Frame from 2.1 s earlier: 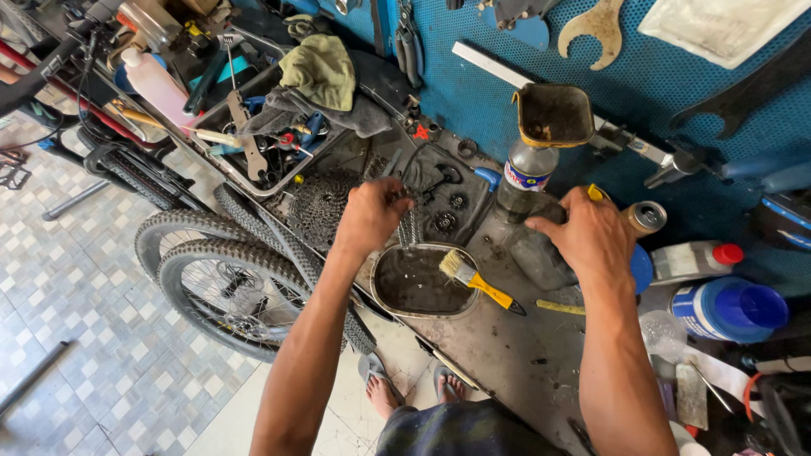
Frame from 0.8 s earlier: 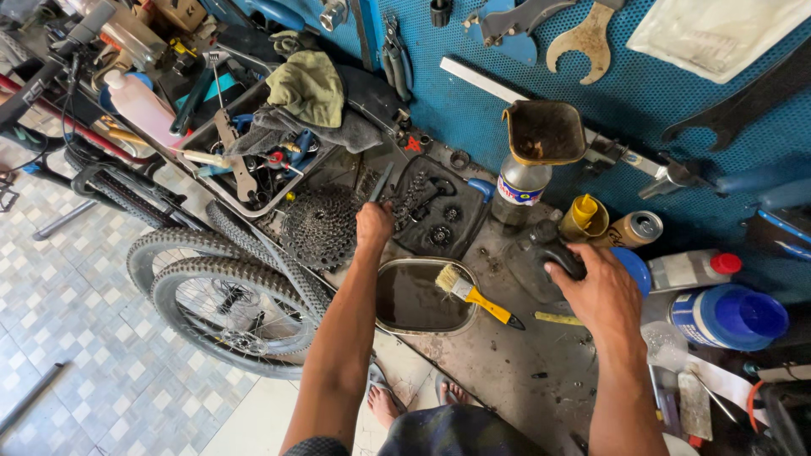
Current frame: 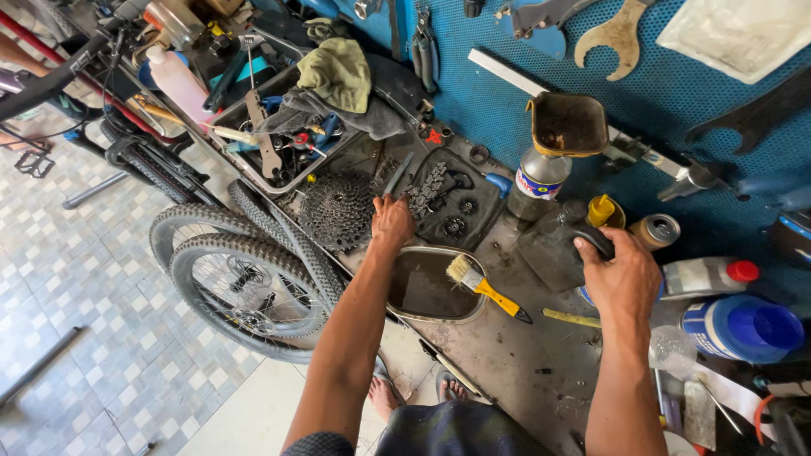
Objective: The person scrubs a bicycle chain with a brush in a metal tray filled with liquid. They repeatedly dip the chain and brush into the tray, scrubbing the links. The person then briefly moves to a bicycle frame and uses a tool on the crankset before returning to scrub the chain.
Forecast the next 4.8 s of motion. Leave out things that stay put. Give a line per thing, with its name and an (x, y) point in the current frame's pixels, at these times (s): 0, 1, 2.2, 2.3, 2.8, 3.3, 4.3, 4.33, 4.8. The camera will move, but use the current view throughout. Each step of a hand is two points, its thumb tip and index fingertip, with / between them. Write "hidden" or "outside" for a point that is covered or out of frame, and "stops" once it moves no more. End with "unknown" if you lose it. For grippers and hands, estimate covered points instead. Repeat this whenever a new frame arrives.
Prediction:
yellow-handled paintbrush: (487, 289) (471, 281) (469, 271) (466, 266) (462, 274) (464, 283) (456, 281) (459, 283) (471, 287)
left hand: (406, 215)/(407, 198) (414, 299)/(419, 275) (414, 275)/(417, 268) (415, 274)/(417, 268) (412, 274)/(414, 263) (409, 276)/(415, 268) (413, 272)/(408, 257) (413, 272)/(409, 258) (408, 265)/(415, 257)
right hand: (577, 242)/(601, 233) (476, 295)/(487, 261) (455, 263)/(466, 266) (455, 256)/(456, 269) (448, 262)/(446, 272) (451, 286)/(465, 279) (445, 278)/(448, 271) (446, 278)/(448, 270) (461, 282)/(461, 271)

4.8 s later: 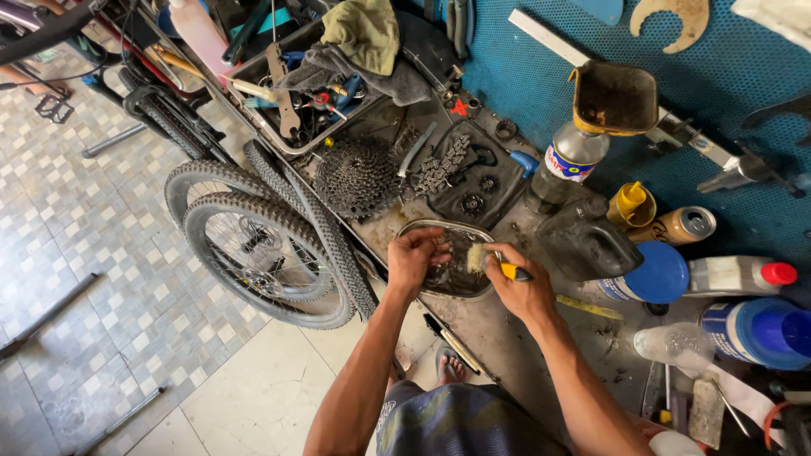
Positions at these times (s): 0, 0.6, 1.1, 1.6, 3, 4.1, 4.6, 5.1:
yellow-handled paintbrush: (501, 266) (481, 254) (491, 258) (490, 257) (489, 238) (493, 244) (476, 254) (495, 236)
thin curved metal piece: (435, 242) (430, 232) (443, 227) (442, 225) (443, 230) (458, 233) (434, 221) (437, 212)
left hand: (433, 239)/(441, 232) (438, 243)/(434, 221) (436, 236)/(438, 223) (436, 238)/(436, 226) (439, 230)/(437, 229) (460, 237)/(462, 233) (436, 220)/(437, 212) (441, 225)/(440, 205)
right hand: (489, 261)/(490, 249) (465, 249)/(463, 242) (479, 250)/(479, 242) (476, 248)/(479, 243) (469, 235)/(474, 234) (473, 236)/(476, 236) (465, 258)/(473, 246) (475, 229)/(475, 219)

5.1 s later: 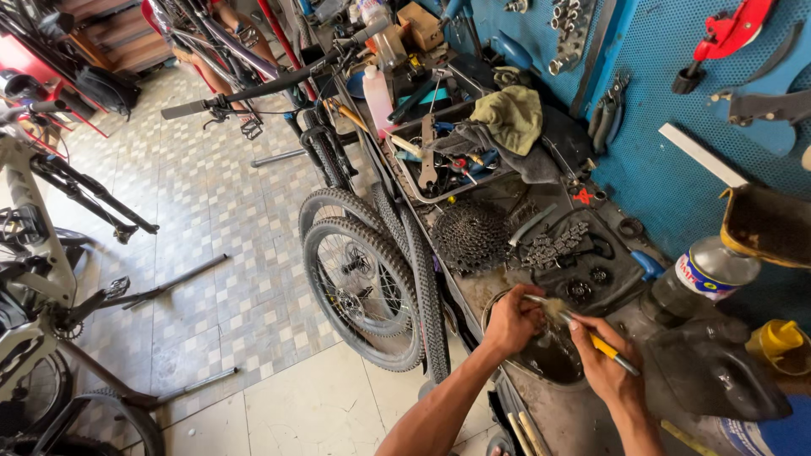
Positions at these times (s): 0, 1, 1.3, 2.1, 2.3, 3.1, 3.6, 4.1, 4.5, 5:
yellow-handled paintbrush: (593, 338) (599, 350) (597, 355) (576, 343) (573, 341) (585, 347) (580, 345) (590, 344) (590, 345) (619, 352)
thin curved metal piece: (535, 299) (524, 302) (535, 312) (546, 314) (545, 315) (523, 312) (549, 331) (551, 329) (553, 327) (539, 320)
left hand: (536, 312)/(539, 293) (529, 313)/(529, 295) (533, 309)/(540, 307) (526, 304)/(541, 305) (532, 315)/(541, 306) (525, 309)/(510, 323) (546, 331)/(546, 325) (520, 322)/(514, 321) (554, 328)/(557, 324) (544, 322)/(542, 318)
right hand: (573, 325)/(574, 316) (585, 338)/(584, 335) (580, 342)/(581, 340) (558, 340)/(564, 326) (558, 337)/(565, 330) (565, 337)/(568, 341) (562, 340)/(566, 336) (575, 335)/(577, 333) (568, 331)/(569, 333) (614, 332)/(602, 341)

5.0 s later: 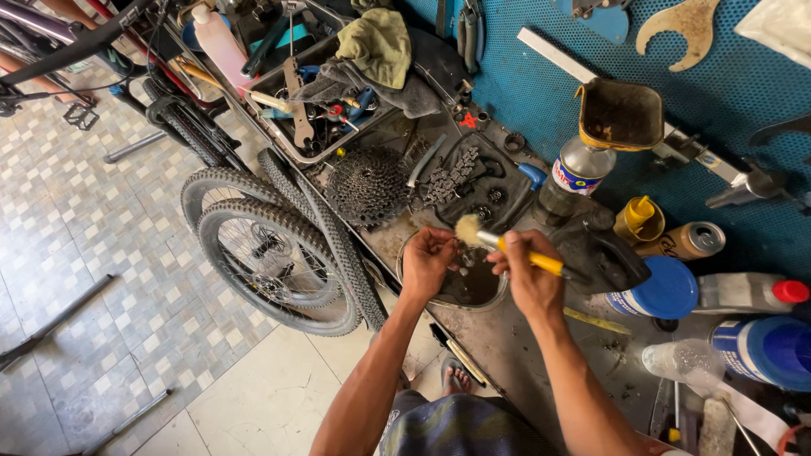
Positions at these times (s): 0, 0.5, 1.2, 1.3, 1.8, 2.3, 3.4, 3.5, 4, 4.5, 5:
yellow-handled paintbrush: (520, 252) (505, 256) (510, 256) (500, 257) (497, 274) (490, 259) (523, 292) (525, 295) (531, 295) (534, 291) (529, 286)
thin curved metal piece: (450, 241) (440, 238) (441, 231) (437, 230) (444, 236) (436, 235) hidden hidden hidden hidden hidden
left hand: (454, 241)/(452, 238) (448, 243)/(436, 215) (451, 244)/(441, 222) (451, 242)/(443, 221) (445, 245)/(446, 229) (446, 251)/(441, 227) (464, 246)/(464, 239) (459, 246)/(461, 242) (439, 212)/(441, 211) (496, 300)/(475, 259) (484, 309)/(493, 297)
right hand: (512, 236)/(505, 246) (491, 240)/(494, 254) (496, 239)/(499, 255) (486, 241)/(489, 254) (484, 273)/(500, 267) (477, 250)/(476, 246) (511, 280)/(512, 275) (513, 284)/(515, 277) (517, 283)/(518, 278) (522, 277)/(524, 272) (516, 272)/(520, 269)

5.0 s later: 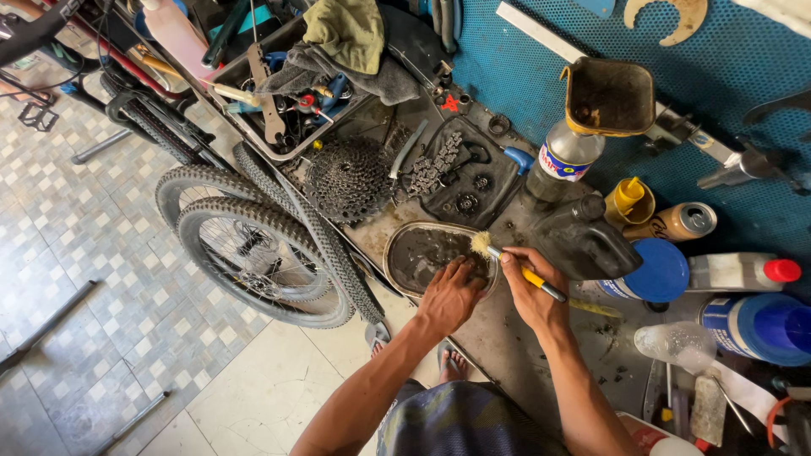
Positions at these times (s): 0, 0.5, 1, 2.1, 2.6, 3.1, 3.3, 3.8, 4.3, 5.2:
yellow-handled paintbrush: (518, 269) (504, 266) (474, 255) (495, 258) (500, 275) (507, 270) (515, 263) (520, 251) (512, 251) (494, 252)
left hand: (473, 293)/(483, 280) (455, 275)/(458, 266) (433, 246)/(423, 224) (431, 237)/(425, 221) (443, 225)/(443, 209) (421, 200)/(424, 181) (443, 246)/(429, 226) (493, 276)/(462, 236) (480, 305)/(467, 271) (402, 282)/(412, 275)
right hand: (504, 255)/(508, 251) (491, 259)/(493, 256) (457, 249)/(455, 246) (480, 252)/(484, 252) (487, 267)/(491, 261) (494, 262)/(495, 257) (501, 252)/(501, 246) (505, 237)/(506, 232) (497, 239)/(501, 234) (477, 242)/(480, 239)

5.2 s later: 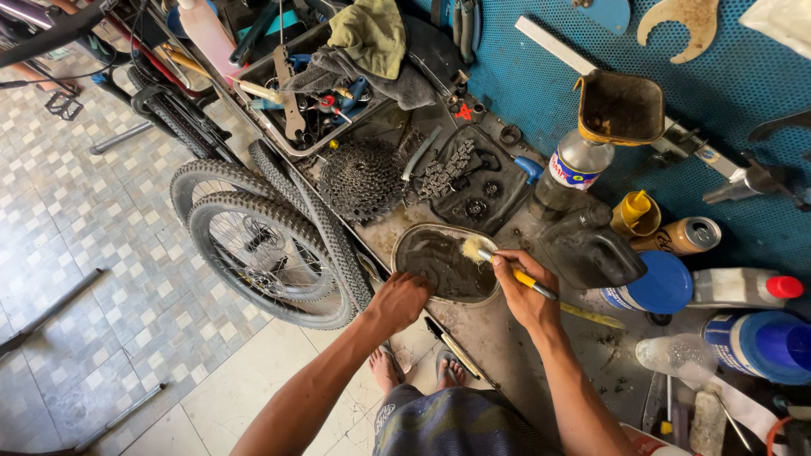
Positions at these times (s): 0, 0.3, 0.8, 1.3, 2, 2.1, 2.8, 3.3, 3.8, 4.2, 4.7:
yellow-handled paintbrush: (511, 270) (509, 275) (497, 276) (480, 264) (497, 266) (489, 267) (504, 261) (498, 270) (525, 284) (531, 296) (539, 284)
small metal bolt: hidden hidden (439, 255) (433, 240) (437, 235) (437, 233) (437, 244) (436, 244) (459, 229) hidden hidden
left hand: (416, 295)/(426, 289) (419, 278)/(434, 277) (432, 262)/(441, 243) (438, 250)/(436, 227) (438, 250)/(437, 226) (437, 251)/(436, 226) (434, 250)/(429, 232) (435, 246)/(418, 219) (458, 247)/(457, 225) (449, 243)/(450, 226) (435, 228)/(432, 217)
right hand: (495, 259)/(498, 256) (493, 264)/(495, 261) (485, 271)/(490, 265) (466, 256)/(465, 252) (480, 257)/(483, 251) (475, 259)/(475, 254) (492, 254)/(487, 256) (484, 259)/(486, 260) (512, 272)/(510, 271) (519, 282)/(519, 284) (527, 269)/(524, 269)

